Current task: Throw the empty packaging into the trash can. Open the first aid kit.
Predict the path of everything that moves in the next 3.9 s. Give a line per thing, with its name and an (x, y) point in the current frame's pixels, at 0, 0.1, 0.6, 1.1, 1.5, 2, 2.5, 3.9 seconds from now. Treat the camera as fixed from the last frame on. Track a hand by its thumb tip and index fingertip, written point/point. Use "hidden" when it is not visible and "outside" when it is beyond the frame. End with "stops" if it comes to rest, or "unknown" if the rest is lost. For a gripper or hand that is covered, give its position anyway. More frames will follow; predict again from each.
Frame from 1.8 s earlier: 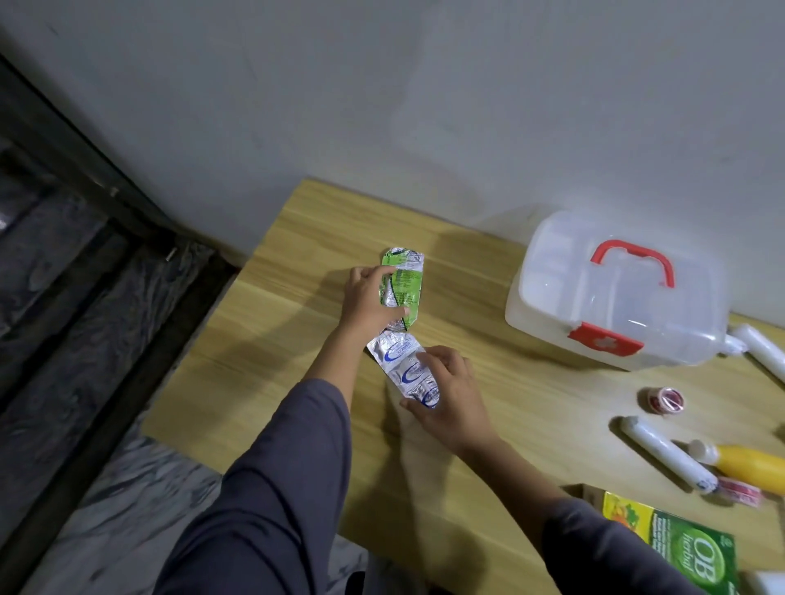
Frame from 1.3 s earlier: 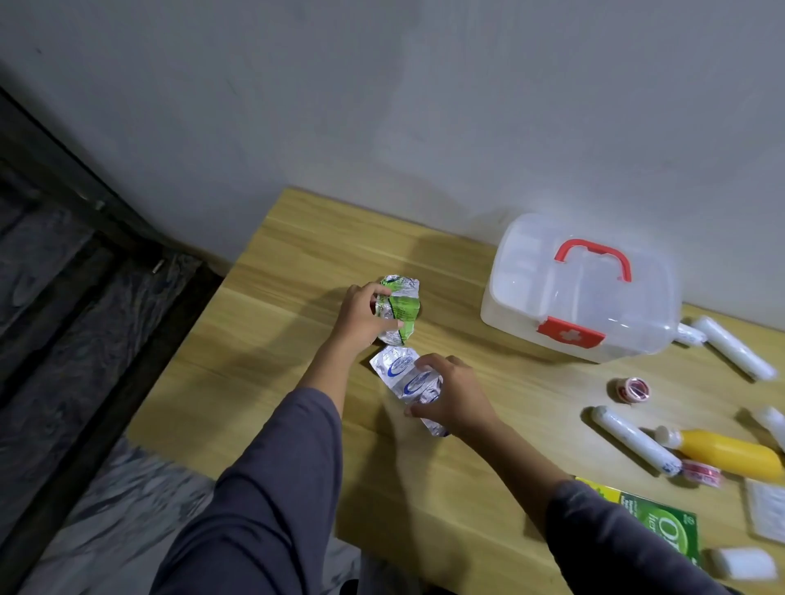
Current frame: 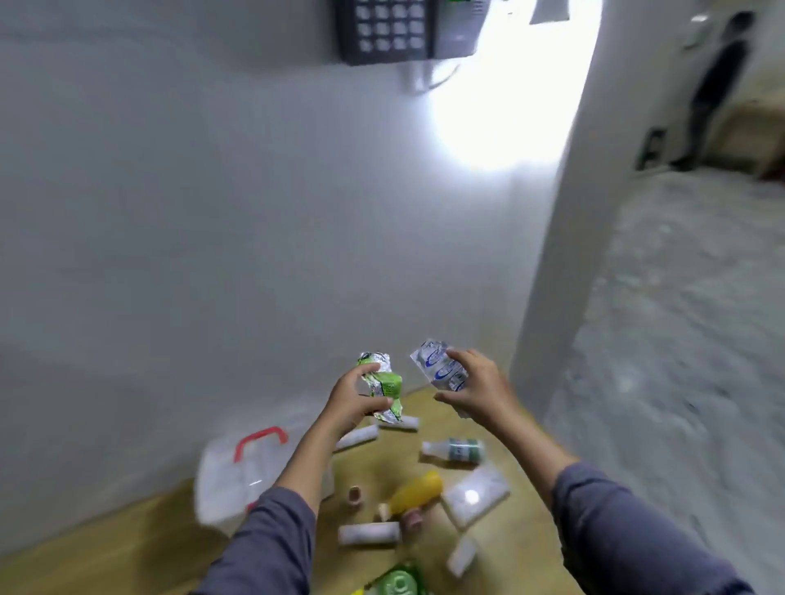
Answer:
green and silver empty wrapper: (381, 385) (432, 389) (662, 530) outside outside outside outside hidden
silver and blue empty wrapper: (440, 368) (497, 380) (753, 579) outside outside outside outside hidden
left hand: (393, 406)/(384, 368) (444, 410)/(439, 373) (700, 546)/(695, 506) outside outside outside outside/(745, 573) (255, 508)/(223, 460)
right hand: (432, 399)/(444, 354) (491, 407)/(506, 366) (764, 579)/outside outside outside outside outside (280, 511)/(260, 470)

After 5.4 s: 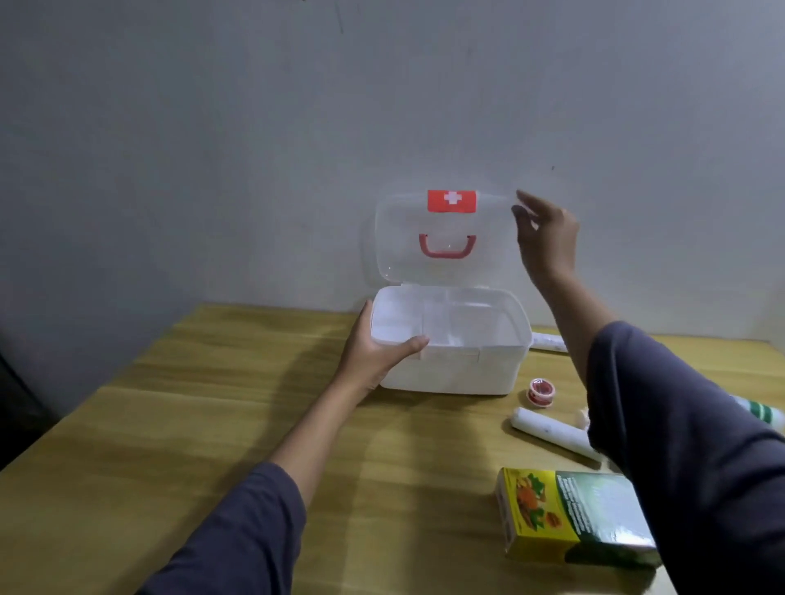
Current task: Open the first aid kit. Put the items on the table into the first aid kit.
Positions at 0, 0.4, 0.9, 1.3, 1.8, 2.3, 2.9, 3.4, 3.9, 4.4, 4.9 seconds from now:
translucent first aid kit with red handle: (450, 313) (442, 321) (502, 404) (434, 338) (430, 333) stops
green and yellow medicine box: (579, 515) (579, 515) (579, 515) (579, 515) (550, 459) (475, 315) (483, 317) (451, 331) (449, 338) (458, 345) (458, 345)
flat white gauze packet: outside outside outside outside outside outside outside outside outside outside (744, 486)
left hand: (432, 338)/(401, 301) (424, 346)/(390, 306) (492, 442)/(424, 364) (425, 357)/(370, 323) (420, 355)/(362, 318) (429, 360)/(385, 311) (424, 358)/(387, 315) (423, 358)/(384, 314) (421, 358)/(383, 313) (424, 359)/(375, 314) (426, 359)/(368, 315)
right hand: (517, 208)/(517, 198) (509, 274)/(507, 254) (586, 358)/(593, 329) (538, 439)/(541, 401) (528, 501)/(536, 415) (456, 334)/(471, 288) (477, 335)/(485, 285) (441, 353)/(440, 316) (452, 343)/(431, 328) (598, 393)/(594, 358) (715, 496)/(713, 434)

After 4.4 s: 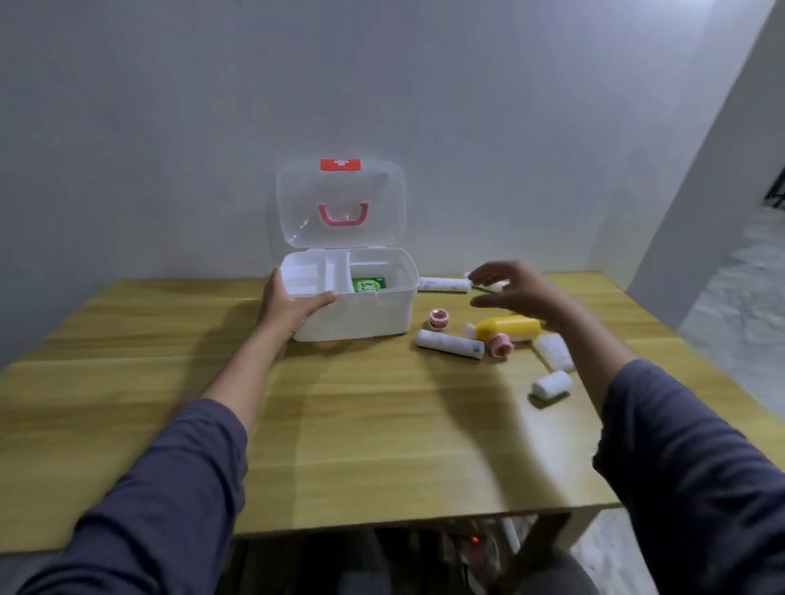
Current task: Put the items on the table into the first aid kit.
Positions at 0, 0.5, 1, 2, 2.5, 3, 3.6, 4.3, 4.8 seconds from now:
flat white gauze packet: (553, 351) (562, 352) (538, 301) (367, 277) stops
yellow bottle with white cap: (507, 329) (507, 329) (507, 329) (507, 329) (507, 329) (507, 329) (481, 322) (383, 264) (375, 282)
left hand: (340, 294)/(297, 268) (341, 292)/(291, 269) (342, 293)/(292, 268) (333, 296)/(284, 265) (333, 294)/(279, 265) (335, 292)/(281, 263) (340, 292)/(287, 262) (338, 293)/(295, 263) (338, 294)/(289, 267)
right hand: (471, 304)/(470, 281) (551, 368)/(552, 329) (516, 312)/(541, 287) (376, 294)/(370, 265) (363, 291)/(355, 271) (494, 332)/(487, 313) (472, 334)/(465, 317) (375, 263)/(379, 255) (370, 277)/(374, 262)

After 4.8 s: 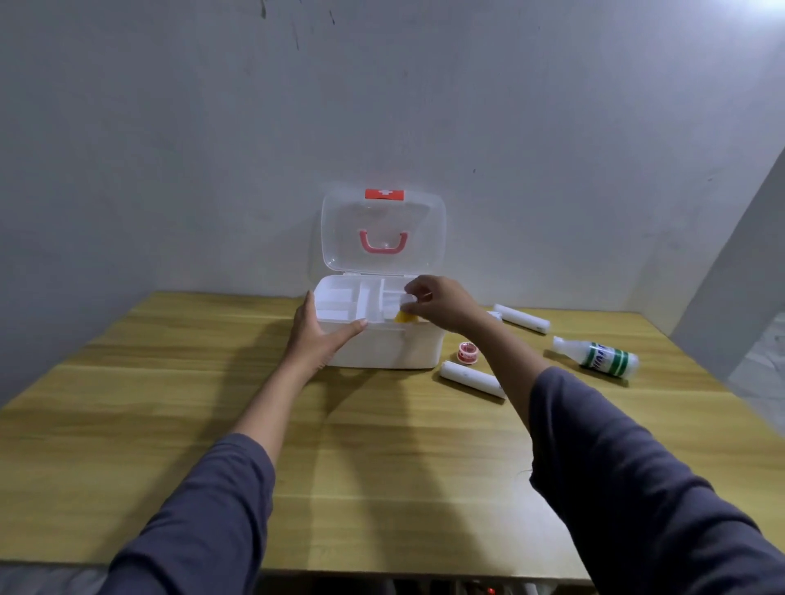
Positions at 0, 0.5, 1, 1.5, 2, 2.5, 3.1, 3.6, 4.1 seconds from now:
white bottle with green label: (599, 357) (579, 349) (574, 342) (450, 256) (415, 290) (423, 307) (429, 307) stops
long white bandage roll: (521, 318) (521, 318) (521, 318) (521, 318) (521, 318) (521, 318) (521, 318) (513, 312) (493, 316)
long white bandage roll: (494, 317) (494, 317) (494, 317) (494, 317) (494, 317) (494, 317) (494, 317) (494, 317) (453, 303)
right hand: (401, 306)/(406, 291) (571, 352)/(583, 325) (579, 354)/(582, 335) (439, 274)/(453, 254) (402, 312)/(417, 289) (413, 309)/(416, 305) (430, 289)/(430, 279) (493, 317)/(516, 302) (453, 318)/(461, 306)

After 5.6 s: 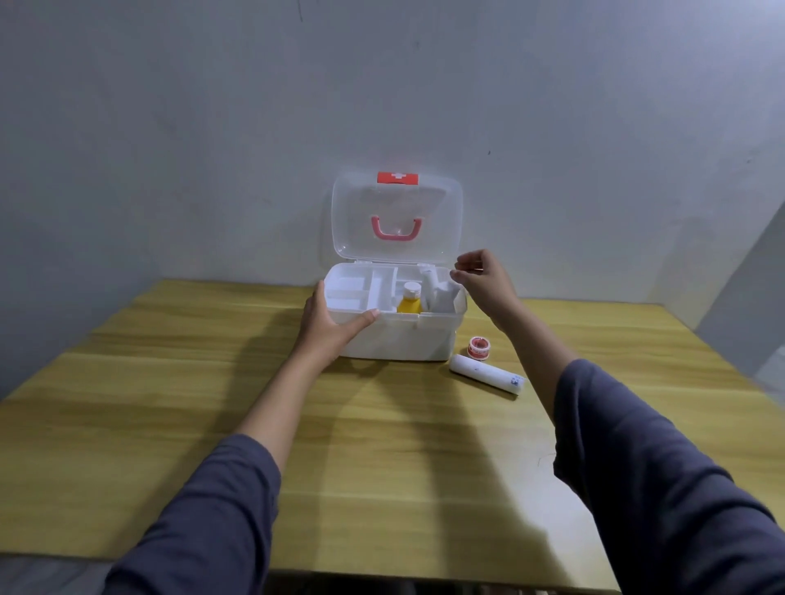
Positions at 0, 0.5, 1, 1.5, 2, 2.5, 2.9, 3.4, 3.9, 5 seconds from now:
long white bandage roll with blue mark: (486, 374) (486, 374) (486, 374) (467, 364) (480, 377) (396, 260) (341, 276) (344, 284) (348, 282) (382, 286)
short white bandage roll: hidden hidden (534, 437) hidden hidden hidden hidden hidden hidden (346, 301)
right hand: (452, 273)/(459, 262) (573, 393)/(594, 368) (517, 438)/(535, 390) (472, 382)/(473, 349) (476, 387)/(483, 365) (388, 273)/(392, 255) (333, 298)/(339, 273) (335, 304)/(340, 275) (339, 295)/(351, 272) (368, 285)/(376, 270)

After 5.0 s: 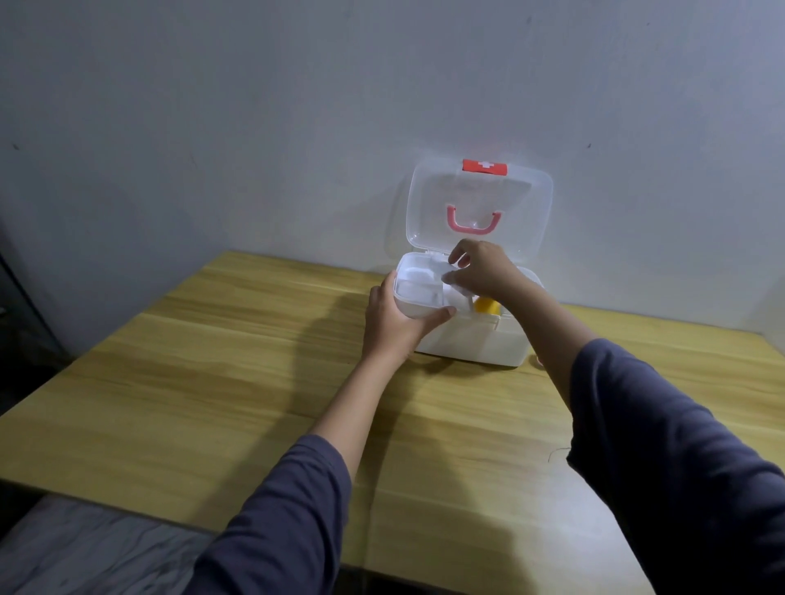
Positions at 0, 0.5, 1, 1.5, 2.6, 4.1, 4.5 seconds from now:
red and white tape roll: (538, 359) (538, 359) (538, 359) (538, 359) (539, 343) (417, 270) (417, 270)
right hand: (442, 278)/(449, 263) (445, 272)/(462, 268) (444, 290)/(446, 274) (613, 365)/(616, 351) (535, 355)/(532, 339) (427, 281)/(433, 268) (425, 286)/(433, 263)

